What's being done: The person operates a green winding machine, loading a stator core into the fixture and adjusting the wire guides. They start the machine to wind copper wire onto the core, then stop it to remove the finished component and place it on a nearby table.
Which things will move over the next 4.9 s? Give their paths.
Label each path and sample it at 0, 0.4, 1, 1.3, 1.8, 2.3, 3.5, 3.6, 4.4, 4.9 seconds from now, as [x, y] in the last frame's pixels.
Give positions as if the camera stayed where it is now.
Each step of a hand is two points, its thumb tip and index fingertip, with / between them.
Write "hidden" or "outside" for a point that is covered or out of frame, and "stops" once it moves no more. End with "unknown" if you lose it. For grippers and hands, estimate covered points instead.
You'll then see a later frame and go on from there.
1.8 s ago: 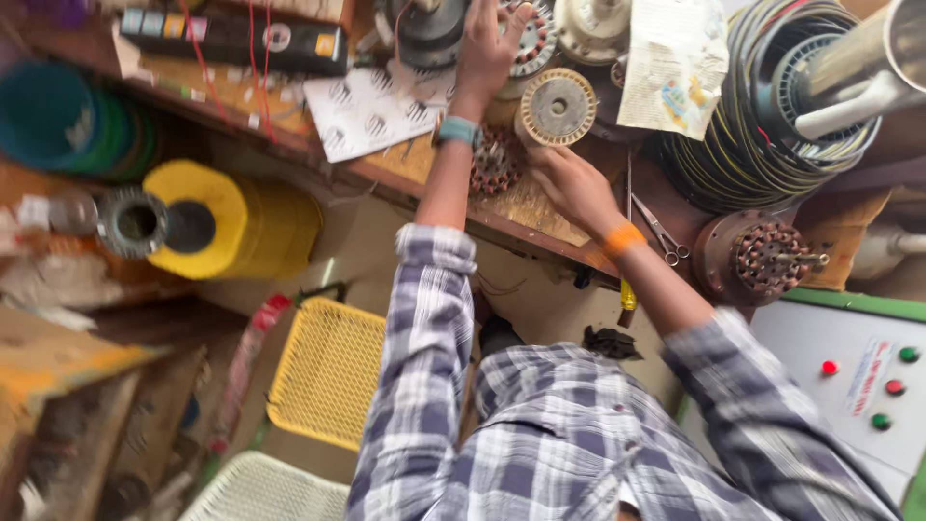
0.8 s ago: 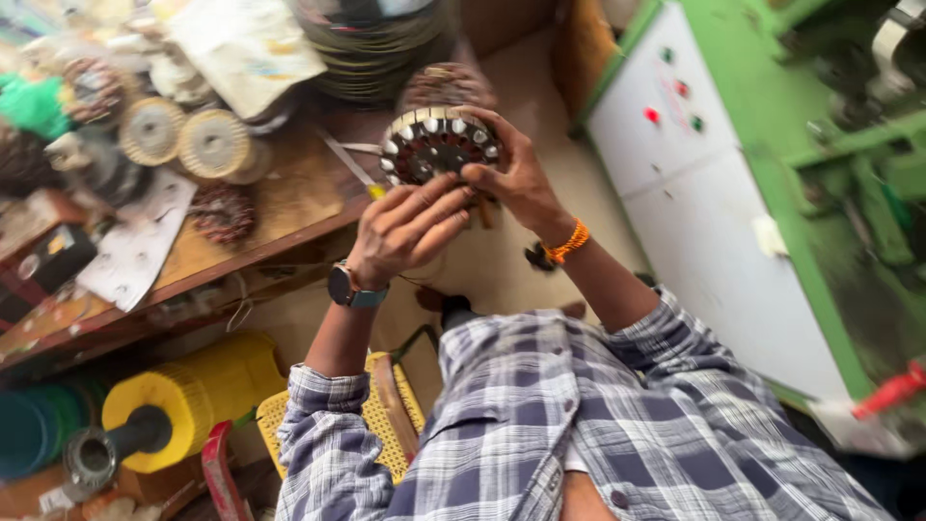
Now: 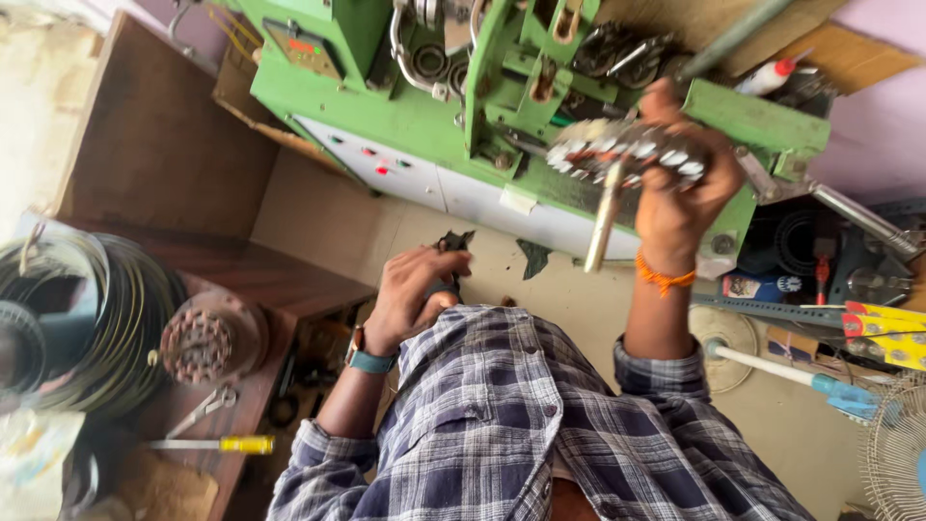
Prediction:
large stator core with shaft and white insulation: [627, 155] [670, 26] outside outside [624, 25] [605, 40] [609, 53] [609, 51] [597, 49] [606, 45]
left hand: [458, 303]/[460, 262] [423, 152]/[457, 164] [427, 138]/[466, 136] [413, 104]/[458, 113] [372, 85]/[408, 93] [407, 101]/[429, 112] [572, 78]/[560, 57] [570, 82]/[559, 65] [558, 87]/[553, 76] [572, 89]/[554, 76]
right hand: [648, 176]/[665, 129] [686, 25]/outside outside [672, 9]/outside [681, 7]/outside [642, 23]/outside [604, 50]/[631, 17] [602, 51]/[629, 19] [586, 39]/[606, 4] [600, 42]/outside

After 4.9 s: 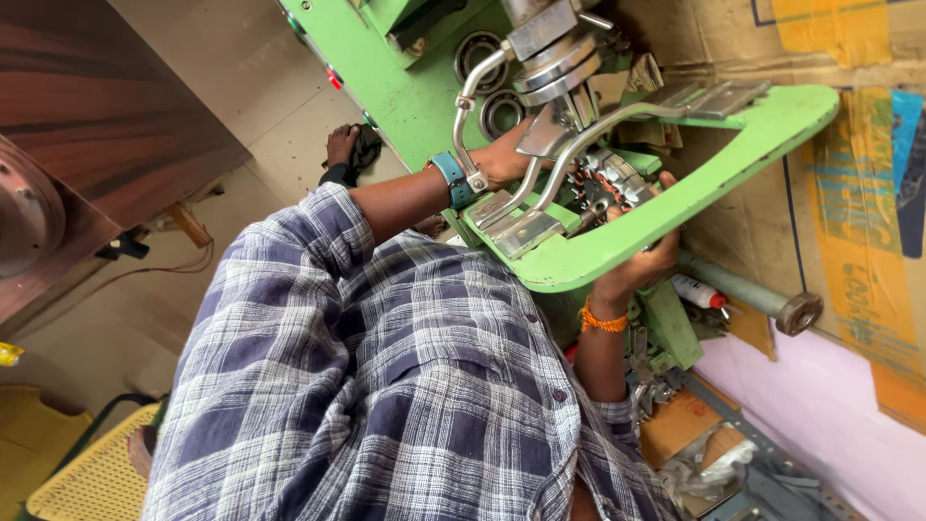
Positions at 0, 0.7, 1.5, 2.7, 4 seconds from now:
large stator core with shaft and white insulation: [612, 185] [617, 193] [600, 195] [607, 151] [607, 151]
steel clamping lever handle: [641, 397] [641, 399] [641, 401] [592, 428] [611, 360]
rotating metal wire-guide flyer arm: [464, 101] [464, 101] [464, 101] [484, 142] [504, 158]
left hand: [558, 164]/[554, 122] [561, 164]/[565, 126] [551, 160]/[554, 159] [512, 172]/[519, 173] [454, 402]/[448, 387]
right hand: [611, 209]/[652, 189] [607, 194]/[650, 174] [681, 390]/[669, 389] [601, 455]/[592, 449] [501, 290]/[468, 278]

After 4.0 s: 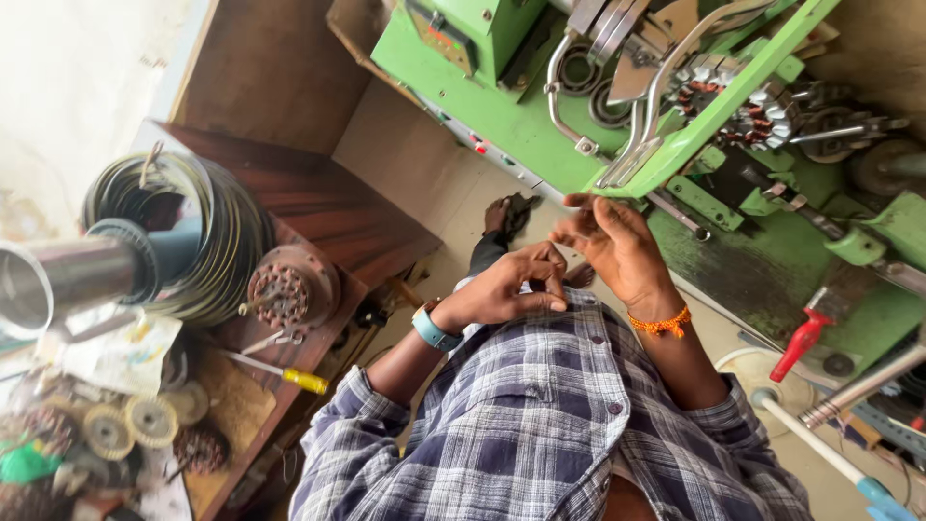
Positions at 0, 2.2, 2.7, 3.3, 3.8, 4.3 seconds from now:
large stator core with shaft and white insulation: [731, 101] [731, 101] [731, 101] [731, 101] [731, 101] [750, 66]
rotating metal wire-guide flyer arm: [553, 87] outside outside outside outside [621, 26]
left hand: [561, 309]/[557, 301] outside [551, 26]/[554, 17] [617, 120]/[625, 80] [599, 97]/[611, 50] outside
right hand: [596, 208]/[567, 211] [769, 74]/[765, 90] [694, 153]/[694, 160] [662, 156]/[658, 164] [710, 129]/[709, 128] [737, 119]/[723, 103]

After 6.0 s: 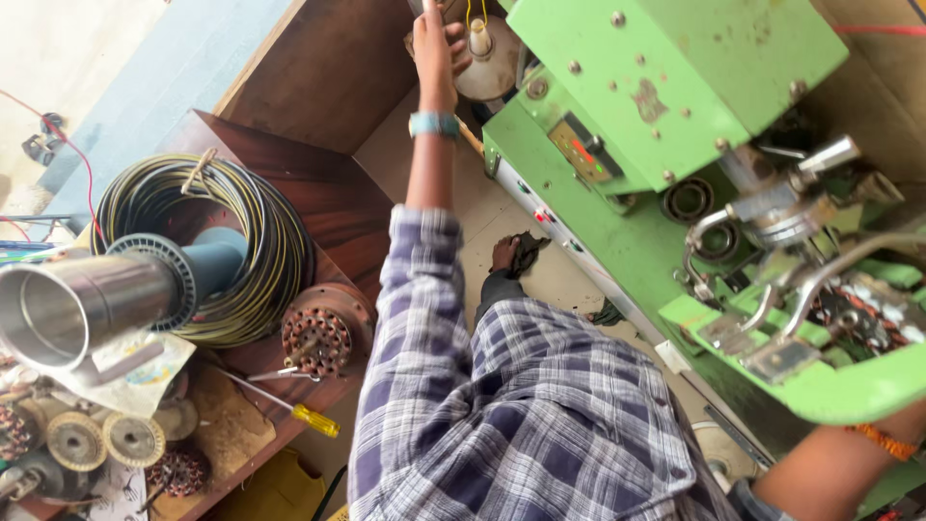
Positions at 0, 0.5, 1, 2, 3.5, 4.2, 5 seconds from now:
large stator core with shaft and white insulation: [865, 316] [865, 349] [867, 352] [837, 291] [849, 276] [848, 268] [820, 263]
left hand: [428, 7]/[444, 10] outside outside [840, 253]/[827, 243] [631, 310]/[646, 297] [546, 231]/[553, 213] [509, 332]/[503, 322]
right hand: [893, 309]/[882, 303] [878, 333]/[867, 332] [869, 307]/[853, 310] outside outside outside outside

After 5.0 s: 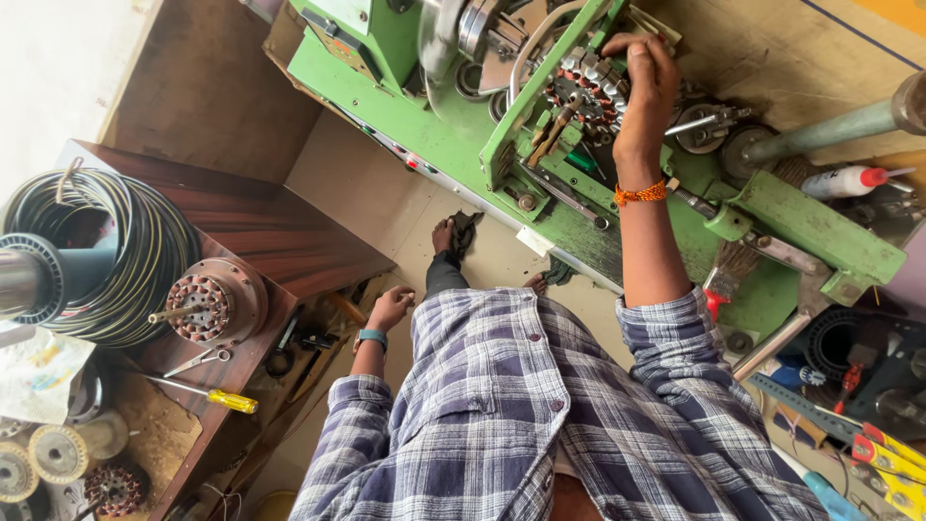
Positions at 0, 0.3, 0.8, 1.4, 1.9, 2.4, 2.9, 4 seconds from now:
large stator core with shaft and white insulation: [587, 95] [584, 87] [583, 84] [591, 71] [588, 80] [578, 85] stops
left hand: [414, 292]/[413, 289] [408, 337]/[399, 340] [422, 387]/[412, 387] [429, 395]/[419, 392] [415, 362]/[407, 362] [418, 320]/[411, 326] [414, 313]/[410, 313] [415, 308]/[414, 306]

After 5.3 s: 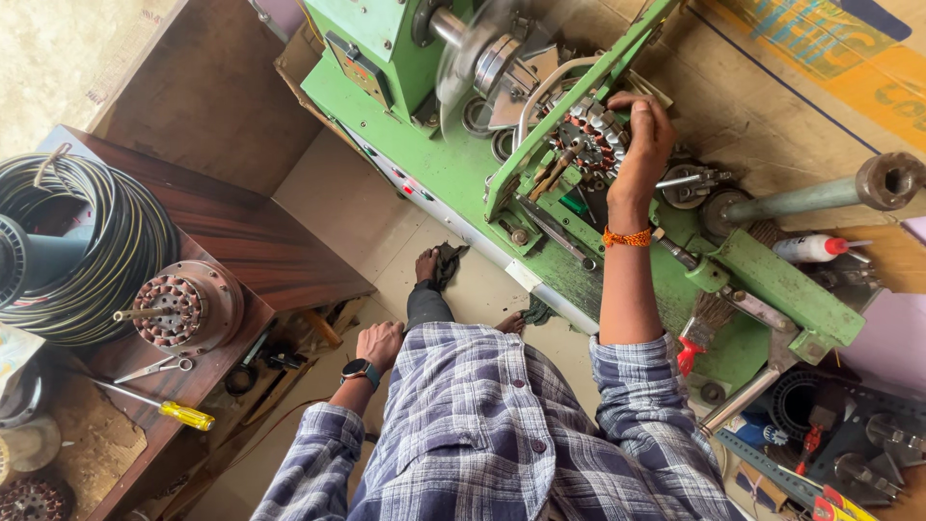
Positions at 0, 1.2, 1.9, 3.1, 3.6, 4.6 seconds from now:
left hand: [398, 334]/[395, 336] [399, 342]/[394, 343] [401, 342]/[395, 346] [401, 341]/[397, 347] [403, 342]/[398, 347] [396, 315]/[389, 306]

